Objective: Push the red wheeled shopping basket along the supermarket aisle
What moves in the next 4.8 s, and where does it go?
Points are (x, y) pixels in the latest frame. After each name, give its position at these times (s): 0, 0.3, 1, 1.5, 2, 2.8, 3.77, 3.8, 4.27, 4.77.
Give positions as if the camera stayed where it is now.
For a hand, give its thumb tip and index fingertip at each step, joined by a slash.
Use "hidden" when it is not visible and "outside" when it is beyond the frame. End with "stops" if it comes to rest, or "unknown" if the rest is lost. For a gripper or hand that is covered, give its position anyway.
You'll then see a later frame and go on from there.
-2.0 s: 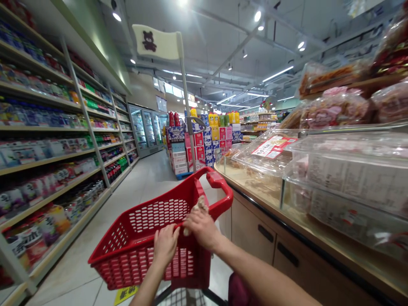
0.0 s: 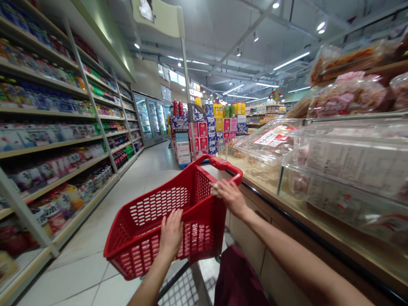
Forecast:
crumpled white cloth: (215, 190) (208, 199) (225, 190) (221, 214) (220, 206) (205, 195) (213, 189) (219, 183) (231, 174) (206, 195)
left hand: (181, 220)/(184, 210) (179, 225)/(183, 211) (177, 230)/(185, 213) (178, 231)/(185, 212) (179, 229)/(186, 212) (179, 231)/(185, 213) (180, 231)/(186, 213) (181, 231)/(186, 212) (183, 231)/(188, 212) (184, 230)/(188, 211)
right hand: (224, 192)/(217, 188) (223, 197)/(215, 192) (227, 197)/(223, 189) (228, 205)/(222, 203) (228, 205)/(223, 203) (207, 197)/(203, 198) (215, 189)/(213, 188) (217, 186)/(215, 186) (224, 181)/(221, 179) (210, 194)/(206, 195)

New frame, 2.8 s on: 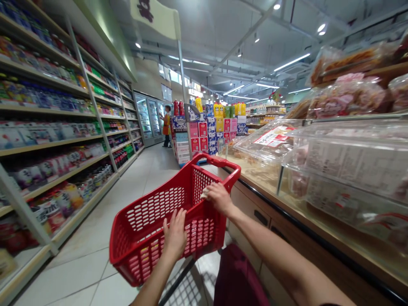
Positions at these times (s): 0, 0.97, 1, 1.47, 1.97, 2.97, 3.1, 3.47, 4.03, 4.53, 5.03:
red wheeled shopping basket with flagpole: (172, 219) (175, 218) (175, 218) (176, 218) (175, 218) (170, 215) (183, 205) (198, 195) (172, 215) (176, 214) (176, 214)
crumpled white cloth: (205, 194) (213, 188) (219, 182) (231, 173) (206, 194) (205, 194) (219, 177) (212, 185) (208, 187) (218, 184) (217, 176)
left hand: (179, 229)/(185, 212) (180, 230)/(186, 211) (181, 230)/(186, 211) (183, 230)/(188, 211) (184, 229)/(188, 210) (185, 224)/(189, 207) (186, 220)/(189, 203) unknown
right hand: (207, 196)/(203, 196) (215, 188)/(213, 187) (217, 186)/(215, 185) (223, 180)/(221, 179) (210, 193)/(206, 194) (211, 192)/(208, 191) (214, 187)/(213, 183) (212, 190)/(209, 185) (210, 191)/(205, 187) (226, 186)/(219, 183) (214, 185)/(208, 182)

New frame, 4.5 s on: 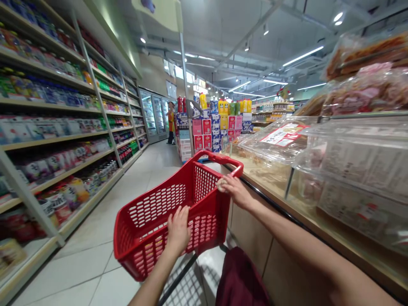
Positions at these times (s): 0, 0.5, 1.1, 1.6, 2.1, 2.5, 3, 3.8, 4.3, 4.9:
red wheeled shopping basket with flagpole: (175, 215) (176, 215) (178, 213) (179, 211) (180, 207) (182, 208) (190, 210) (195, 201) (193, 201) (190, 200)
crumpled white cloth: (221, 184) (220, 176) (211, 183) (196, 199) (178, 217) (187, 214) (206, 225) (205, 223) (228, 212) (198, 226)
left hand: (183, 228)/(188, 208) (186, 228)/(190, 209) (164, 240)/(168, 222) (160, 245)/(164, 228) (160, 247)/(164, 235) (169, 253)/(174, 232) (166, 250)/(172, 231) (180, 243)/(190, 228) (177, 245)/(187, 229) (178, 247)/(188, 229)
right hand: (229, 187)/(222, 184) (217, 186)/(210, 183) (210, 195)/(203, 190) (201, 203)/(195, 198) (187, 213)/(181, 209) (191, 216)/(185, 214) (209, 235)/(201, 229) (211, 229)/(204, 222) (219, 223)/(214, 215) (209, 229)/(202, 221)

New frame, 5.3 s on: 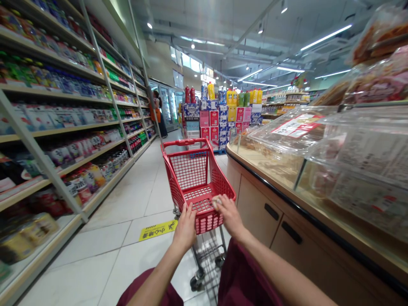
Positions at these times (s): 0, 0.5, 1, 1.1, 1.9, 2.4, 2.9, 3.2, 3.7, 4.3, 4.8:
red wheeled shopping basket with flagpole: (198, 187) (198, 187) (199, 186) (199, 186) (200, 188) (198, 189) (195, 189) (192, 191) (186, 197) (184, 204) (189, 202)
crumpled white cloth: (217, 203) (227, 196) (205, 207) (223, 196) (235, 193) (231, 202) (218, 212) (221, 211) (232, 201) (236, 192) (204, 192)
left hand: (189, 226)/(197, 212) (190, 227)/(197, 212) (190, 229)/(199, 210) (190, 229)/(199, 210) (200, 217)/(199, 219) (211, 217)/(209, 209) (210, 213)/(206, 209) (203, 208)/(203, 203) (193, 205)/(193, 197) (184, 199)/(182, 201) (181, 204)/(185, 194)
right hand: (221, 209)/(215, 202) (224, 206)/(218, 198) (218, 210)/(210, 203) (225, 205)/(217, 199) (231, 205)/(224, 199) (235, 210)/(228, 203) (226, 219)/(218, 213) (230, 218)/(221, 211) (234, 209)/(226, 202) (235, 202)/(227, 192) (216, 199)/(207, 191)

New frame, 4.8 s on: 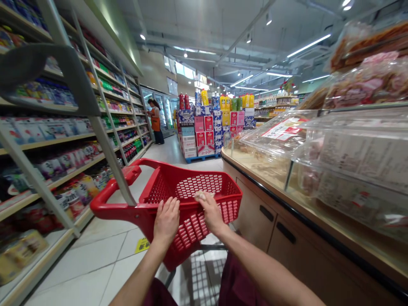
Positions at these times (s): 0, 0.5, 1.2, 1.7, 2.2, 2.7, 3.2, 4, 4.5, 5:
crumpled white cloth: (200, 197) (193, 199) (182, 195) (174, 195) (188, 196) (202, 199) (237, 194) (233, 193) (228, 192) (243, 196)
left hand: (177, 210)/(181, 201) (168, 217)/(172, 200) (150, 217)/(155, 199) (130, 213)/(130, 197) (152, 215)/(154, 196) (173, 219)/(178, 202) (172, 220)/(176, 202) (171, 222)/(176, 202) (171, 222)/(176, 203) (168, 222)/(174, 204)
right hand: (212, 203)/(203, 195) (206, 204)/(197, 197) (187, 205)/(179, 197) (178, 204)/(170, 197) (194, 205)/(186, 198) (217, 204)/(209, 198) (235, 205)/(228, 196) (231, 204)/(224, 196) (235, 204)/(227, 196) (241, 207)/(234, 197)

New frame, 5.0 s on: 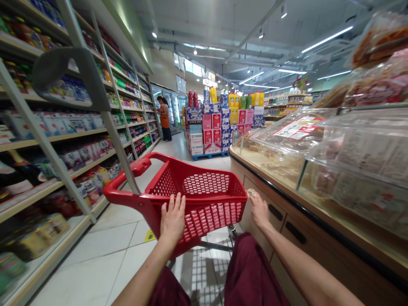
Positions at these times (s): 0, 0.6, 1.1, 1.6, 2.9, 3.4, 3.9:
red wheeled shopping basket with flagpole: (188, 205) (187, 205) (188, 202) (183, 205) (200, 196) (208, 197) (204, 193)
crumpled white cloth: (251, 194) (192, 193) (150, 190) (135, 193) (206, 183) (201, 171) (200, 175)
left hand: (178, 214)/(184, 197) (178, 212)/(183, 196) (135, 203)/(129, 194) (136, 207)/(135, 194) (181, 180)/(180, 175) unknown
right hand: (249, 204)/(241, 195) (207, 202)/(196, 195) (151, 199)/(139, 190) (143, 196)/(129, 193) (210, 187)/(204, 184) (205, 175)/(209, 168) (191, 182)/(196, 165)

